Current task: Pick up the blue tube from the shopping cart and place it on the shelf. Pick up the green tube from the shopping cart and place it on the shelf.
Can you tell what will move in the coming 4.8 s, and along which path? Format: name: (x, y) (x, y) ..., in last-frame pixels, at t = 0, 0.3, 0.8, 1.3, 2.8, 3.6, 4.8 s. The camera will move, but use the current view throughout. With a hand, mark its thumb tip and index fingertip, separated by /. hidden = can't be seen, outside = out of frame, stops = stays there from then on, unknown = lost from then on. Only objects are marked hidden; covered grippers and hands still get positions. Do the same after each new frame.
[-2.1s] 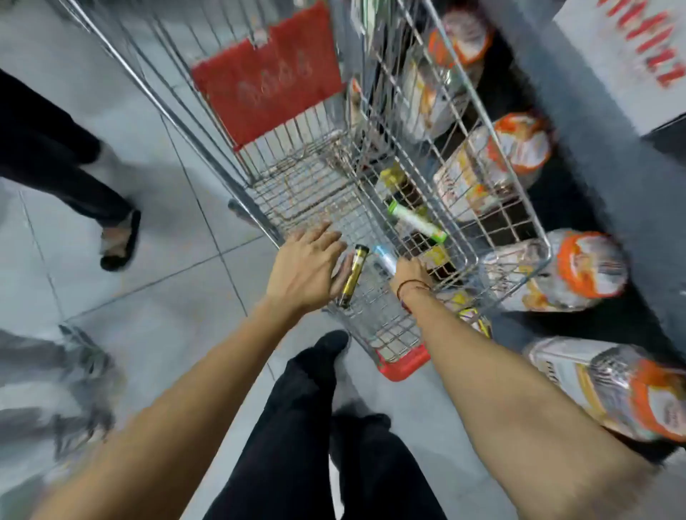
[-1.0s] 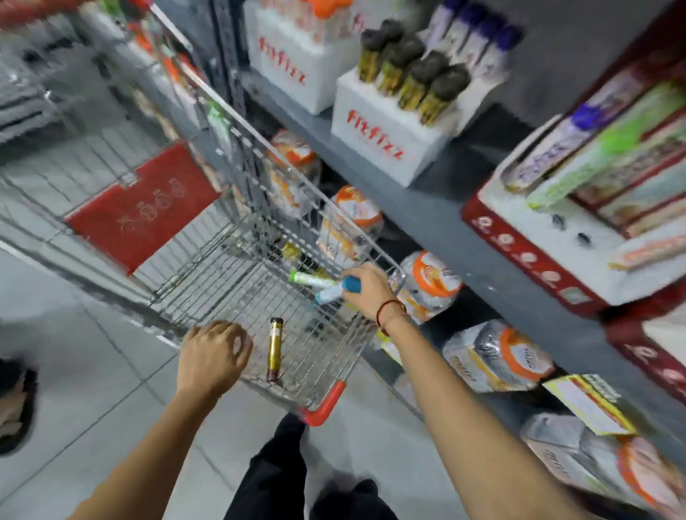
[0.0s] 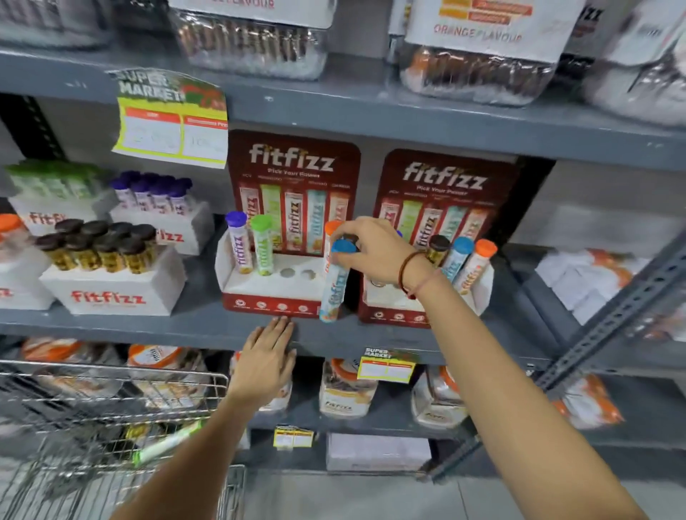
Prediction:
blue-capped tube: (337, 280) (325, 257) (310, 241) (312, 242) hidden hidden (311, 252)
green-capped tube: (167, 443) (167, 443) (167, 443) (167, 443) (167, 443) (154, 453) (329, 318)
left hand: (292, 351)/(286, 333) (293, 349)/(286, 329) (295, 344)/(288, 329) (294, 349)/(289, 323) outside outside (294, 350)/(292, 333)
right hand: (331, 254)/(331, 241) (314, 232)/(319, 221) (309, 224)/(310, 207) (306, 221)/(312, 213) (136, 467)/(136, 456) (153, 457)/(140, 443) (323, 292)/(324, 265)

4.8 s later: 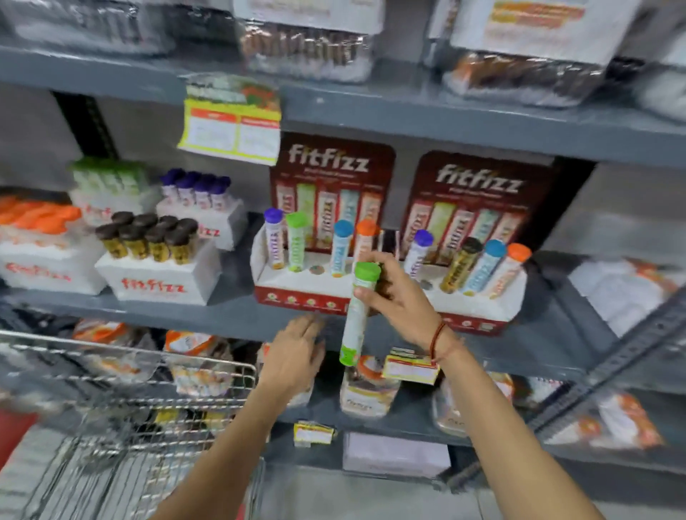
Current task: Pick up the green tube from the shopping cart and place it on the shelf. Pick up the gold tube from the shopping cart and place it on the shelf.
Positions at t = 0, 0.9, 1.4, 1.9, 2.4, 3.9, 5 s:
green-capped tube: (358, 313) (432, 293) (439, 277) (442, 257) (435, 260) hidden hidden
left hand: (322, 344)/(319, 328) (371, 357)/(372, 332) (374, 357)/(375, 326) (374, 361)/(375, 327) (372, 361)/(374, 327) outside/(67, 510) outside
right hand: (354, 287)/(356, 261) (434, 276)/(432, 255) (443, 256)/(451, 250) (440, 236)/(453, 222) (436, 249)/(438, 228) (170, 487)/(170, 479) (166, 496)/(165, 489)

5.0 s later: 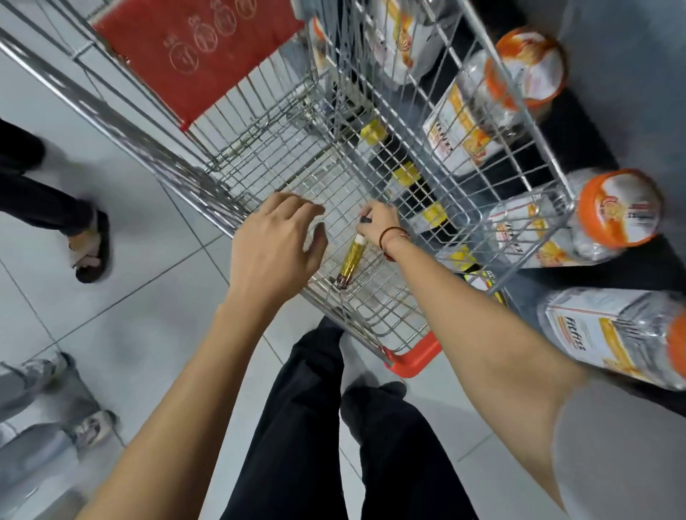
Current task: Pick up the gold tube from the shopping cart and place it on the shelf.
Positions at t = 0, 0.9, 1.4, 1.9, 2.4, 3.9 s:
left hand: (320, 221)/(319, 211) outside outside outside outside outside
right hand: (362, 226)/(362, 217) outside unknown

